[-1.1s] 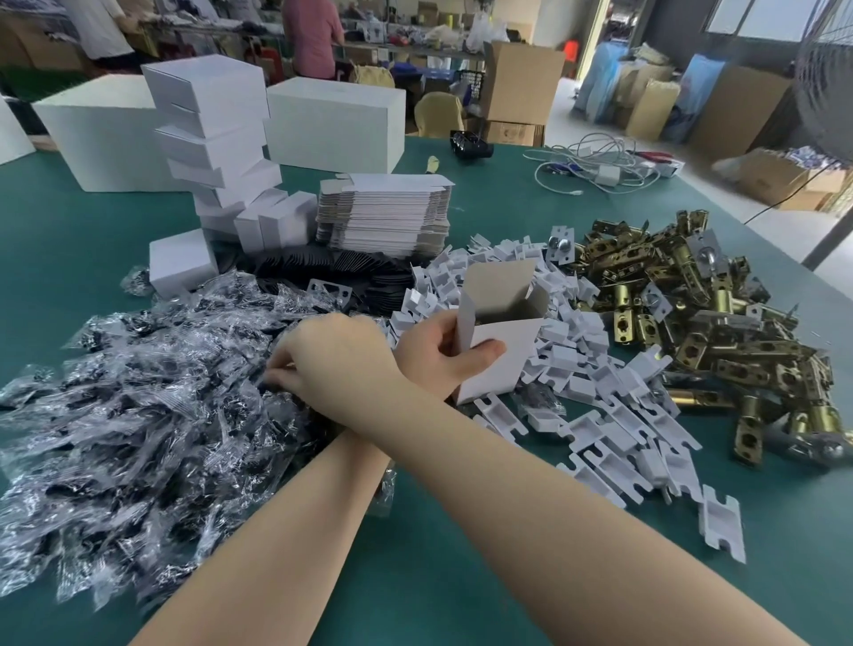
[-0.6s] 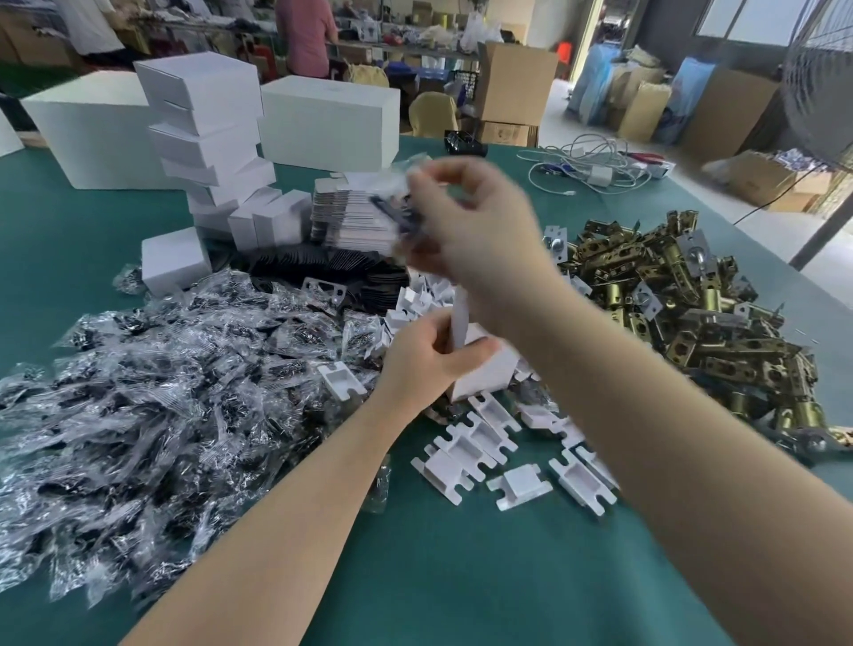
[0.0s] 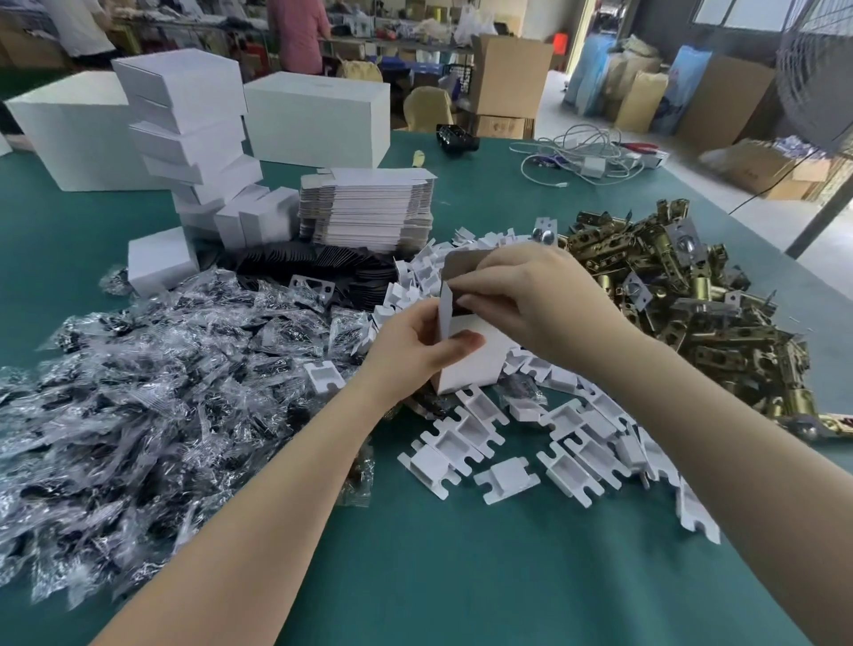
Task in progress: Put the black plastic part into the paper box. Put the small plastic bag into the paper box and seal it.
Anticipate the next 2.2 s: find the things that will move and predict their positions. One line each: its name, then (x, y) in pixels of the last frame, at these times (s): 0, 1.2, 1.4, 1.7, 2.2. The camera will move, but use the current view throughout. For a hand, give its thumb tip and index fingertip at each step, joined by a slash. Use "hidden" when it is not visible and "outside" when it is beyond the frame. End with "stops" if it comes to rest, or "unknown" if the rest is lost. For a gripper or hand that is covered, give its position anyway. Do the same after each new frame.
left hand: (482, 337)/(474, 317) (454, 295)/(444, 252) (456, 303)/(473, 289) (470, 316)/(472, 299) (465, 307)/(471, 290)
right hand: (464, 295)/(455, 285) (507, 296)/(519, 258) (507, 311)/(499, 297) (493, 322)/(496, 302) (492, 311)/(492, 295)

